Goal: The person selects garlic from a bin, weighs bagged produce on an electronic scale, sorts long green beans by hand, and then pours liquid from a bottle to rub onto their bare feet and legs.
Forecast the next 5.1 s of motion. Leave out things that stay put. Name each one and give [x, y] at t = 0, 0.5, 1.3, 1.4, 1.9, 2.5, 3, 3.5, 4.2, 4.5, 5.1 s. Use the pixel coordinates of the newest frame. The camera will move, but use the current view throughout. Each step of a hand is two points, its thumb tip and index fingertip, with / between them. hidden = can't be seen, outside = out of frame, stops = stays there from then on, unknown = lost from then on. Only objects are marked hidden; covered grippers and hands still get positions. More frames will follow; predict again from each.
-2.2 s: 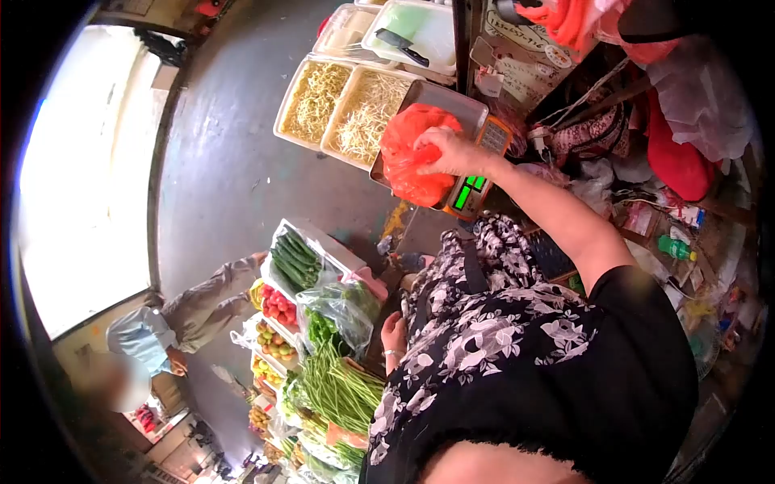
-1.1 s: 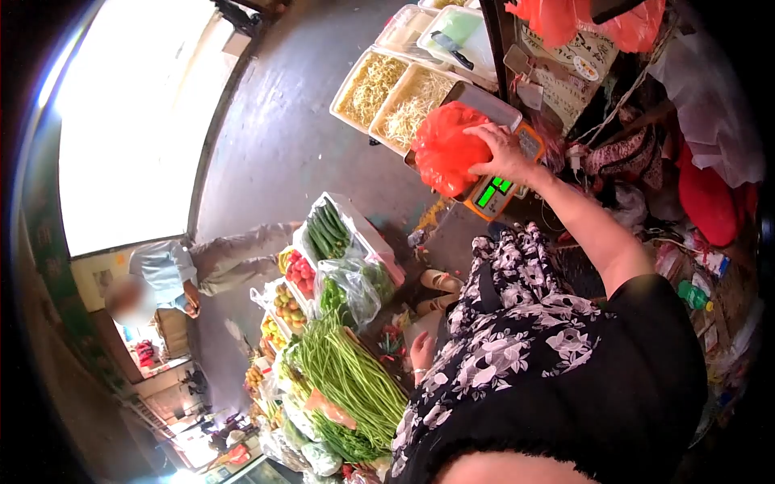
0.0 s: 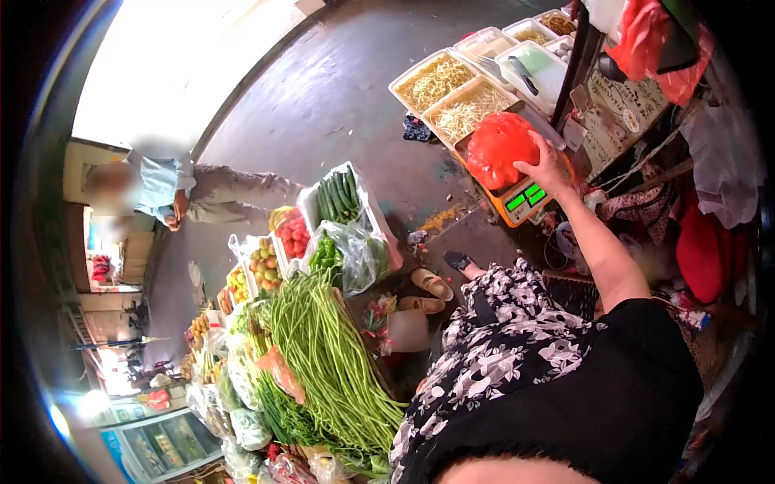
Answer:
red plastic bag of produce: [501, 149] [501, 149] [495, 144] [499, 145] [470, 107] [353, 82] [356, 104] [349, 103] [297, 182] [313, 208] [304, 207]
left hand: [426, 372]/[426, 367] [416, 344]/[416, 340] [364, 220]/[367, 216] [360, 206]/[364, 203] [339, 202]/[343, 200] [321, 196]/[325, 196] [336, 167]/[338, 167] [372, 172]/[374, 172] [379, 146]/[381, 148] [369, 129]/[370, 132] [341, 144]/[343, 149]
right hand: [516, 164]/[530, 132] [505, 132]/[510, 117] [503, 121]/[491, 114] [508, 127]/[500, 121] [435, 52]/[438, 53] [348, 61]/[349, 62] [333, 92]/[335, 93] [327, 95]/[330, 94] [261, 162]/[261, 163] [278, 194]/[278, 196] [289, 177]/[289, 185]

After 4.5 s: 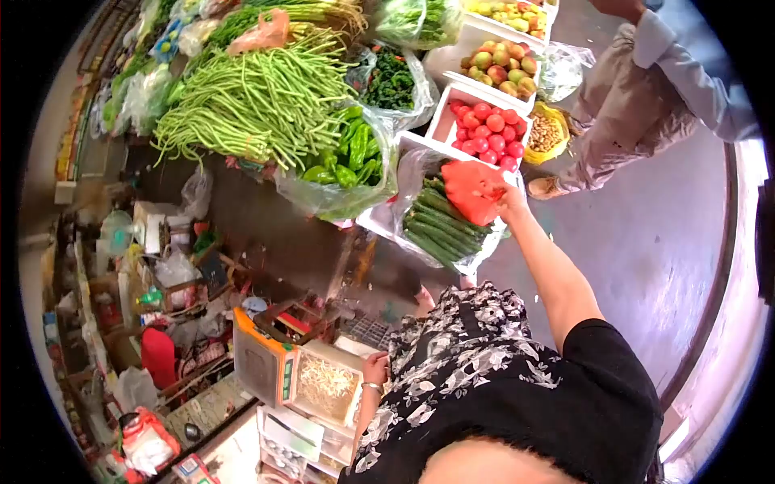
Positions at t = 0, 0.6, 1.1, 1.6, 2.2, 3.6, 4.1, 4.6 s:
left hand: [384, 357]/[387, 352] [386, 330]/[388, 323] [367, 296]/[372, 282] [250, 341]/[239, 336] [269, 353]/[248, 353] [274, 354]/[254, 357] stops
right hand: [495, 182]/[494, 180] [469, 229]/[468, 216] [384, 276]/[379, 291] [342, 268]/[340, 267] [308, 278]/[312, 278] [288, 293]/[298, 292] [300, 268]/[305, 264] [339, 239]/[344, 236]

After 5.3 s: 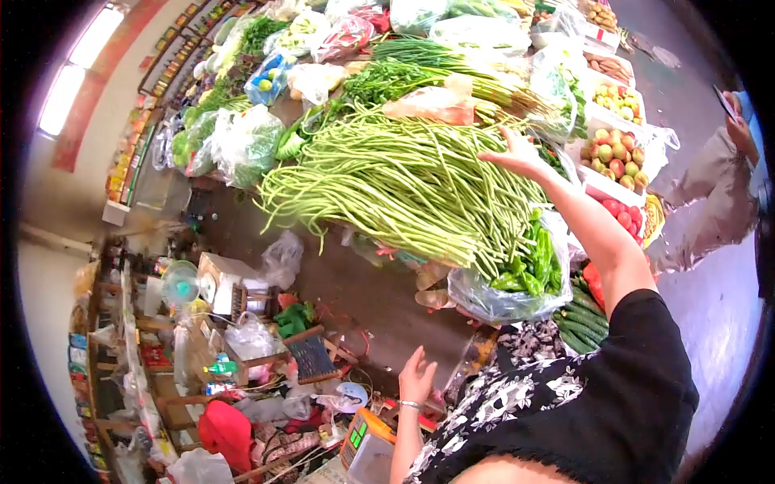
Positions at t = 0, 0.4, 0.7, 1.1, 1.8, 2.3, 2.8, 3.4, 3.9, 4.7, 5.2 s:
bunch of long green beans: [424, 163] [424, 160] [421, 158] [423, 160] [411, 180] [406, 178] [396, 180] [402, 175] [375, 92] [413, 168] [408, 156]
left hand: [434, 365]/[418, 347] [425, 214]/[405, 201] [429, 199]/[416, 190] [428, 195]/[415, 185] [404, 200]/[410, 189] [393, 207]/[410, 192] [385, 202]/[409, 192] [397, 194]/[408, 184] [291, 106]/[310, 91] [408, 171]/[412, 171] [412, 170]/[417, 167]
right hand: [481, 156]/[501, 125] [454, 181]/[465, 133] [457, 169]/[465, 127] [451, 171]/[455, 132] [416, 219]/[418, 168] [400, 167]/[433, 166] [390, 203]/[407, 179] [389, 185]/[412, 163] [274, 77]/[273, 82] [391, 171]/[410, 131] [391, 166]/[406, 130]

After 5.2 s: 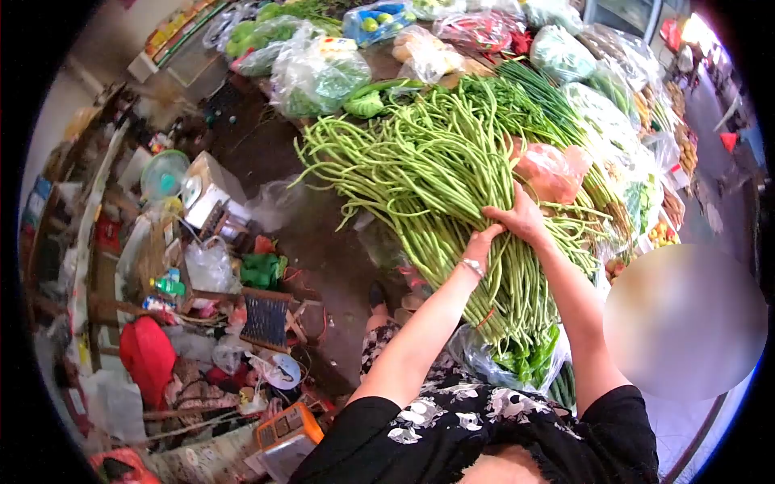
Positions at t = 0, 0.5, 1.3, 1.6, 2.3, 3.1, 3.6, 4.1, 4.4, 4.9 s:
bunch of long green beans: [472, 184] [472, 208] [450, 197] [414, 178] stops
left hand: [501, 225]/[502, 221] [499, 263]/[457, 245] [363, 380]/[351, 359] [338, 380]/[339, 366] [287, 364]/[290, 363] [245, 284]/[248, 286] [235, 249]/[239, 250] [228, 215]/[231, 217] [223, 180]/[225, 183] [218, 164]/[220, 165]
right hand: [488, 211]/[516, 180] [487, 215]/[505, 182] [485, 212]/[501, 184] [493, 218]/[512, 184] [488, 217]/[519, 187] [358, 50]/[356, 38] [212, 121]/[213, 120] [221, 123]/[222, 122] [230, 119]/[231, 120] [229, 108]/[229, 109]

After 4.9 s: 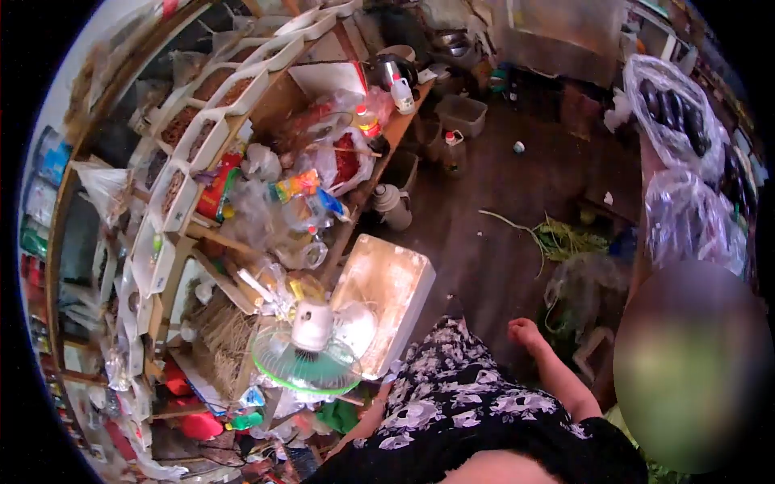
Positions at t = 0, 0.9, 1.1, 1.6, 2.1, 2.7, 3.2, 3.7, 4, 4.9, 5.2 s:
white plastic bottle with red cap: [402, 96] [402, 96] [402, 96] [409, 97] [439, 220] [403, 406] [361, 469] outside outside outside outside
left hand: [398, 391]/[402, 386] [427, 298]/[425, 299] [455, 295]/[453, 297] [506, 271]/[501, 278] [468, 282]/[455, 293] [413, 437]/[399, 425] outside/[365, 477] outside outside outside outside
right hand: [510, 330]/[508, 327] [432, 122]/[425, 101] [410, 91]/[400, 71] [406, 89]/[400, 86] [434, 202]/[424, 201] [365, 406]/[369, 406] [323, 482]/[323, 478] outside outside outside outside

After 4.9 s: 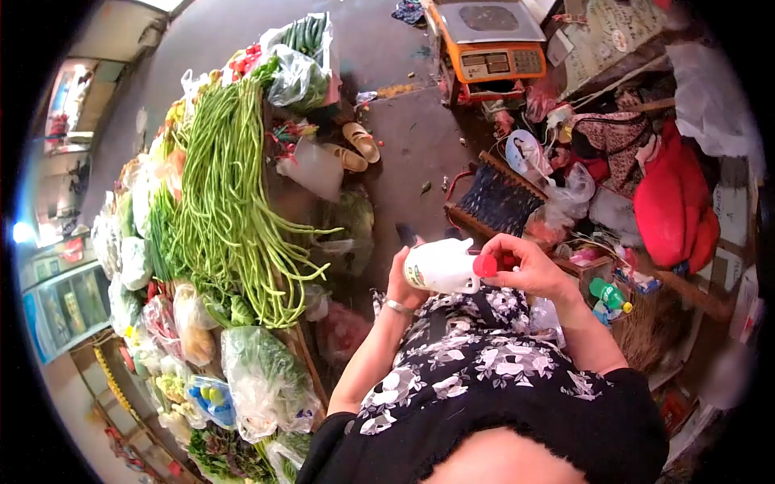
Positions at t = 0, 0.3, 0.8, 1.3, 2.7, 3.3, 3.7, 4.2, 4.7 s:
white plastic bottle with red cap: [443, 266] [384, 225] [319, 151] [357, 130] [383, 170] [379, 169] [376, 171] [380, 171] [390, 146]
left hand: [403, 246]/[434, 242] [363, 215]/[392, 211] [339, 202]/[330, 186] [366, 157]/[365, 159] [374, 167]/[375, 170] [371, 167]/[369, 169] [367, 167]/[366, 169] [371, 167]/[370, 169] [380, 147]/[381, 152]
right hand: [489, 280]/[485, 259] [407, 232]/[405, 209] [332, 176]/[336, 161] [373, 140]/[370, 132] [437, 162]/[436, 159] [448, 167]/[448, 163] [451, 166]/[449, 162] [453, 170]/[449, 166] [425, 103]/[417, 107]

